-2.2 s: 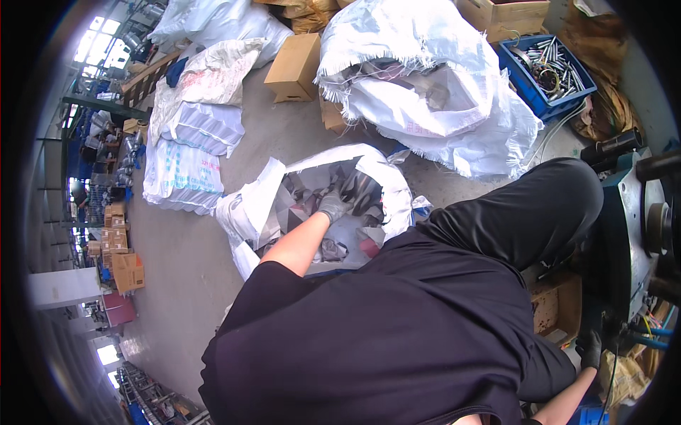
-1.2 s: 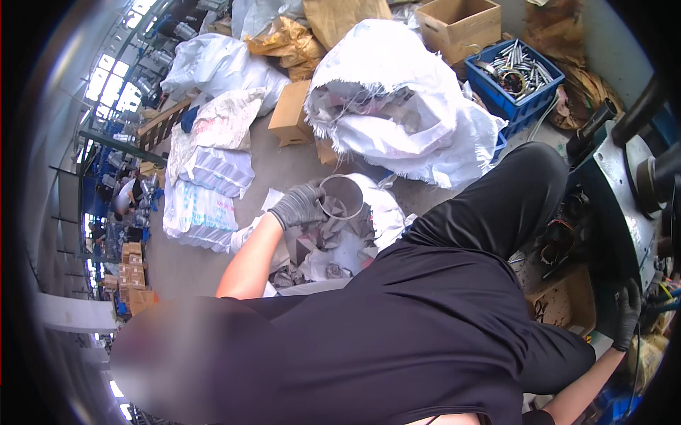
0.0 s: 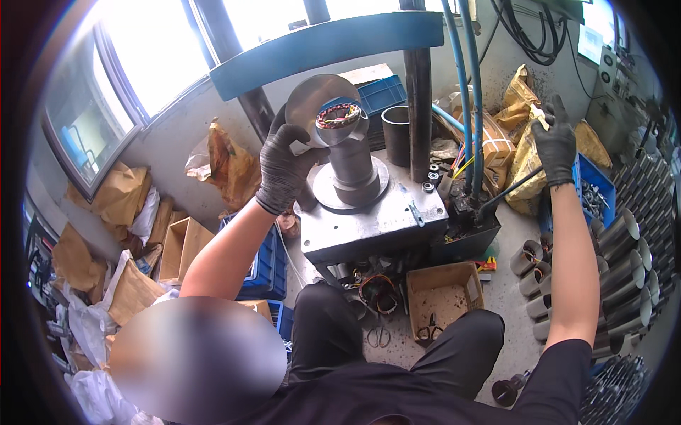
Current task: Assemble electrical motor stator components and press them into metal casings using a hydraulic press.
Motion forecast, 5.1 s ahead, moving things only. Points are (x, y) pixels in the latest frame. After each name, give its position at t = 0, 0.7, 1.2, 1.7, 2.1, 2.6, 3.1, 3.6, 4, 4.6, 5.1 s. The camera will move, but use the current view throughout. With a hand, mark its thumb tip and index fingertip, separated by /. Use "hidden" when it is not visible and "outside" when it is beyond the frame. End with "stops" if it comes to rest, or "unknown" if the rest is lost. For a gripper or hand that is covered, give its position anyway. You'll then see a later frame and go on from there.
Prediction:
shiny steel cylindrical casing: (321, 109) (339, 89) (332, 90) (336, 92) (329, 98) stops
press lever with ball knob: (518, 184) (519, 186) (520, 187) (521, 190) (509, 232) (503, 247) (505, 242) (510, 243) (509, 243) (508, 240) (532, 190)
left hand: (324, 153)/(308, 139) (331, 95)/(321, 79) (323, 71)/(309, 73) (329, 78)/(316, 75) (336, 131)/(315, 125) (360, 197)/(360, 199) (362, 197)/(351, 179) (365, 197)/(352, 177) (365, 198)/(354, 181) (365, 198)/(355, 181) (369, 197)/(360, 181)
right hand: (538, 118)/(549, 101) (526, 125)/(535, 109) (527, 132)/(535, 127) (533, 140)/(539, 134) (531, 262)/(525, 243) (524, 290)/(524, 281) (534, 289)/(531, 282) (534, 282)/(538, 283) (536, 275)/(542, 276) (538, 276)/(538, 270) (564, 132)/(569, 112)

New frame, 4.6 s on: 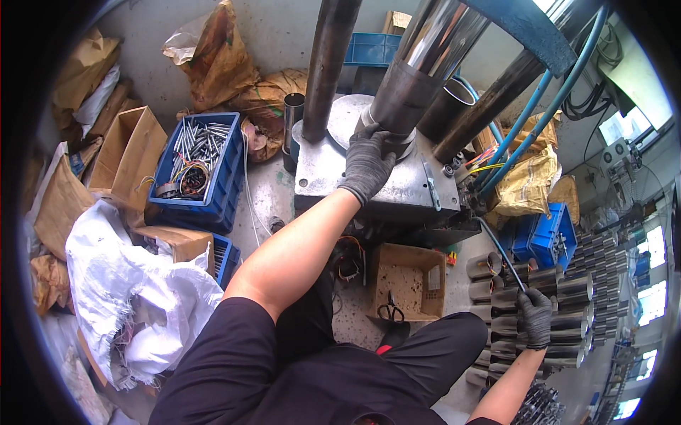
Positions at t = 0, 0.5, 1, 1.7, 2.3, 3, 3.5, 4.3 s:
press lever with ball knob: (504, 256) (535, 222) (502, 257) stops
right hand: (521, 299)/(521, 293) (586, 198)/(596, 185) (510, 314)/(510, 309) (517, 299)/(517, 299) (521, 296)/(519, 298) (519, 301)/(518, 299) (520, 309)/(514, 303) (528, 300)/(520, 294)

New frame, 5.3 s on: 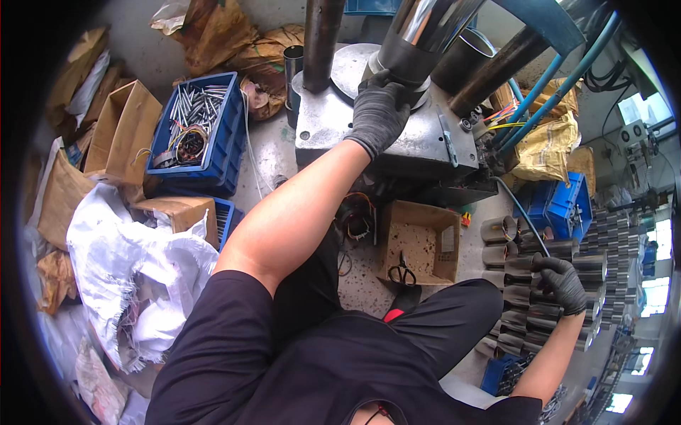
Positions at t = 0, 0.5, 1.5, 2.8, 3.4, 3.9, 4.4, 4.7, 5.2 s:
press lever with ball knob: (527, 218) (527, 215) (526, 215) (552, 183) (555, 183) (555, 183) (554, 183) (553, 189) (550, 225)
light blue utility knife: (449, 141) (449, 141) (449, 141) (449, 141) (449, 141) (449, 122) (455, 135) stops
left hand: (404, 106)/(401, 88) (403, 106)/(401, 87) (400, 105)/(400, 87) (406, 126)/(397, 118) (429, 219)/(453, 199) (453, 171)/(458, 139) (435, 136)/(438, 114) (445, 148)/(450, 111) (458, 183)/(463, 136)
right hand: (546, 272)/(539, 263) (555, 262)/(552, 249) (547, 273)/(538, 266) (598, 161)/(600, 161) (595, 160)/(600, 164) (593, 160)/(598, 166) (595, 164)/(598, 166) (591, 172)/(595, 177) (566, 212)/(571, 203)

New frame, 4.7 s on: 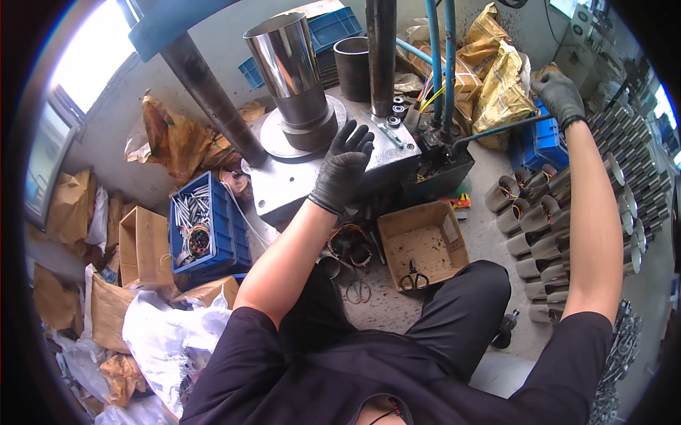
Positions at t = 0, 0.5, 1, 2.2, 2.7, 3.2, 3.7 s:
shiny steel cylindrical casing: (284, 56) (284, 56) (278, 54) (382, 151) (403, 200) (410, 210) (503, 232)
dark metal guide sleeve: (302, 107) (302, 107) (302, 107) (334, 109) (346, 142) (338, 141) (332, 149)
press lever with ball knob: (511, 125) (515, 163) stops
left hand: (361, 157)/(355, 122) (387, 180)/(376, 136) (393, 162)/(389, 133) (323, 132)/(328, 126) (347, 116)/(345, 111) (344, 100)/(336, 106) (338, 98)/(329, 102)
right hand: (532, 81)/(543, 83) (498, 143)/(499, 129) (274, 54)/(275, 36) (366, 179)/(355, 162) (387, 195)/(380, 195) (392, 210)/(388, 208) (502, 231)/(496, 230)

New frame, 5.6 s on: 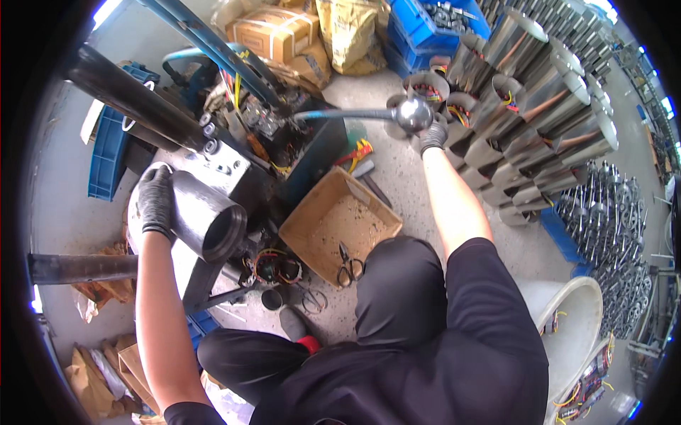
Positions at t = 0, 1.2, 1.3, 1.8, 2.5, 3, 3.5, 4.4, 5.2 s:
shiny steel cylindrical casing: (425, 141) (464, 154) (464, 154) hidden hidden hidden hidden hidden hidden
dark metal guide sleeve: (202, 216) (202, 223) (211, 218) (166, 264) (126, 227) (124, 236) (124, 257) (145, 364) hidden
left hand: (165, 165)/(165, 169) (184, 147)/(186, 148) (195, 140)/(194, 140) (203, 188)/(223, 177) (158, 179)/(183, 163) (166, 182)/(182, 167) (146, 214)/(158, 204) (318, 241)/(325, 230) (390, 223)/(396, 216)
right hand: (432, 106)/(430, 111) (429, 191)/(428, 185) (427, 188)/(423, 180) (255, 176)/(260, 168) (165, 178)/(155, 175) (153, 145)/(126, 171) (105, 214)/(94, 186) (511, 340)/(518, 308) outside

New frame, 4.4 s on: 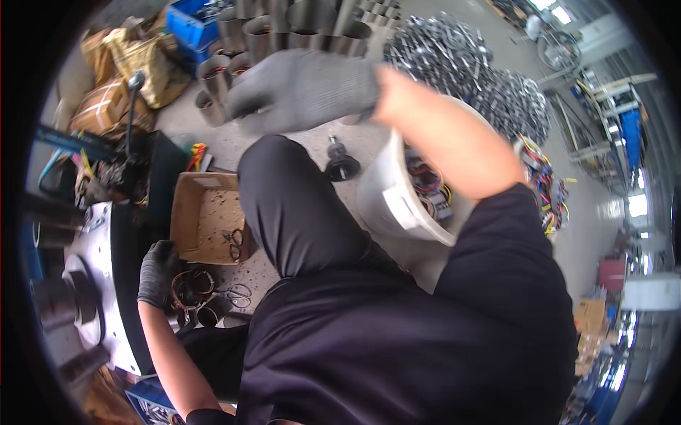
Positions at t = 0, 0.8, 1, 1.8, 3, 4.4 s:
small black device with screen: hidden (513, 314) (513, 314) (518, 302) stops
left hand: (174, 255)/(173, 245) (219, 209)/(220, 202) (229, 207)/(230, 203) (208, 214)/(209, 213) (203, 218)/(205, 216) (202, 221)/(203, 220)
right hand: (251, 133)/(240, 119) (519, 312)/(518, 303) (519, 328)/(524, 308) (521, 318)/(518, 288) (525, 316)/(527, 284) (525, 317)/(526, 286)

